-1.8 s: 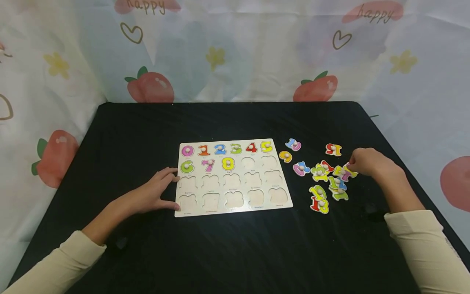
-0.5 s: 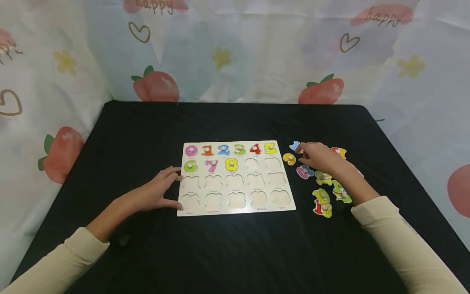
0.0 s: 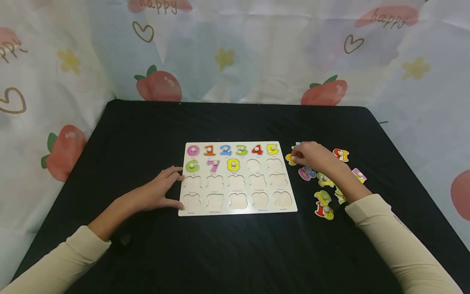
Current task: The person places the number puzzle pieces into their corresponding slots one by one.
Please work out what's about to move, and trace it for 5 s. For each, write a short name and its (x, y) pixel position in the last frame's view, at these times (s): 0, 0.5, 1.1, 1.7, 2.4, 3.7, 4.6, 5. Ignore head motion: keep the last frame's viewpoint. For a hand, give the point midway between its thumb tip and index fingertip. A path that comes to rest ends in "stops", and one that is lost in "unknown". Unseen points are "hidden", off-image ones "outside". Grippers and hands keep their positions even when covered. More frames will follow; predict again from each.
orange number 9 puzzle piece: (291, 159) (278, 162) (259, 165) (254, 164) stops
right hand: (301, 159) (288, 162) (268, 167) (264, 166) (264, 165) unknown

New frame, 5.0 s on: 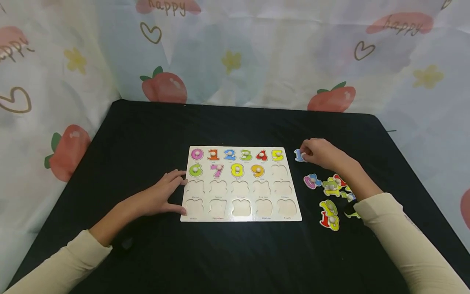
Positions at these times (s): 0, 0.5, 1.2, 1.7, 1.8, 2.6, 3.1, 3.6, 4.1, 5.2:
blue and pink number 10 puzzle piece: (301, 155) (284, 171) (279, 171) stops
yellow and red number 11 puzzle piece: (339, 180) (339, 180) (339, 180) (339, 180) (339, 180) (339, 180) (337, 181) (336, 176) (322, 166) (262, 179)
right hand: (309, 156) (292, 171) (286, 172) (286, 172) (286, 172) (324, 167) (342, 181) (345, 175) (332, 164) (272, 181)

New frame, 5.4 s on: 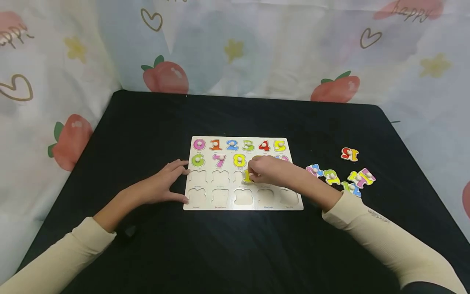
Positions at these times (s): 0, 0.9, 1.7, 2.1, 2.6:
yellow and red number 11 puzzle piece: (250, 176) (207, 178) (197, 178) stops
right hand: (261, 177) (217, 177) (205, 177) (219, 174) (253, 170)

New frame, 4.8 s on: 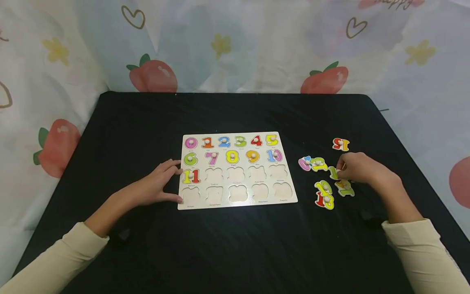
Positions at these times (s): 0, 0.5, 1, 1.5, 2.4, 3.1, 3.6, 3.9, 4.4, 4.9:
green and blue number 12 puzzle piece: (337, 173) (325, 178) (293, 170) (265, 172) (221, 175) (213, 175) stops
yellow and green number 13 puzzle piece: (319, 164) (319, 164) (319, 164) (319, 164) (319, 164) (319, 164) (319, 164) (319, 164) (319, 164) (308, 163)
right hand: (345, 174) (338, 176) (303, 171) (275, 172) (230, 174) (223, 174) (223, 175) (242, 165) (306, 159) (317, 162)

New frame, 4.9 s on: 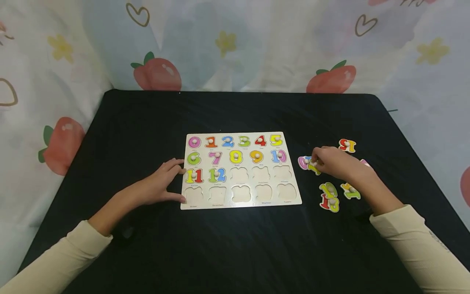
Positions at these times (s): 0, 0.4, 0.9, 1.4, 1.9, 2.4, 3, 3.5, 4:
yellow and green number 13 puzzle piece: (314, 166) (314, 166) (304, 166) (277, 169) (247, 175) (238, 175) stops
right hand: (323, 163) (323, 164) (314, 166) (288, 169) (260, 173) (251, 173) (249, 174) (270, 164) (315, 160)

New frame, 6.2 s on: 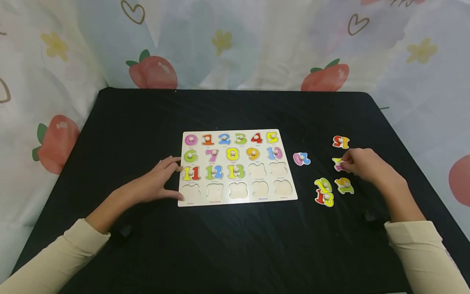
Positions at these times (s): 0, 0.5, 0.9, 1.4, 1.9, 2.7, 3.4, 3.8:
pink and yellow number 14 puzzle piece: (340, 164) (316, 164) (295, 167) (272, 170) (261, 170) stops
right hand: (349, 166) (325, 164) (306, 167) (283, 171) (270, 171) (265, 173) (292, 160) (323, 144)

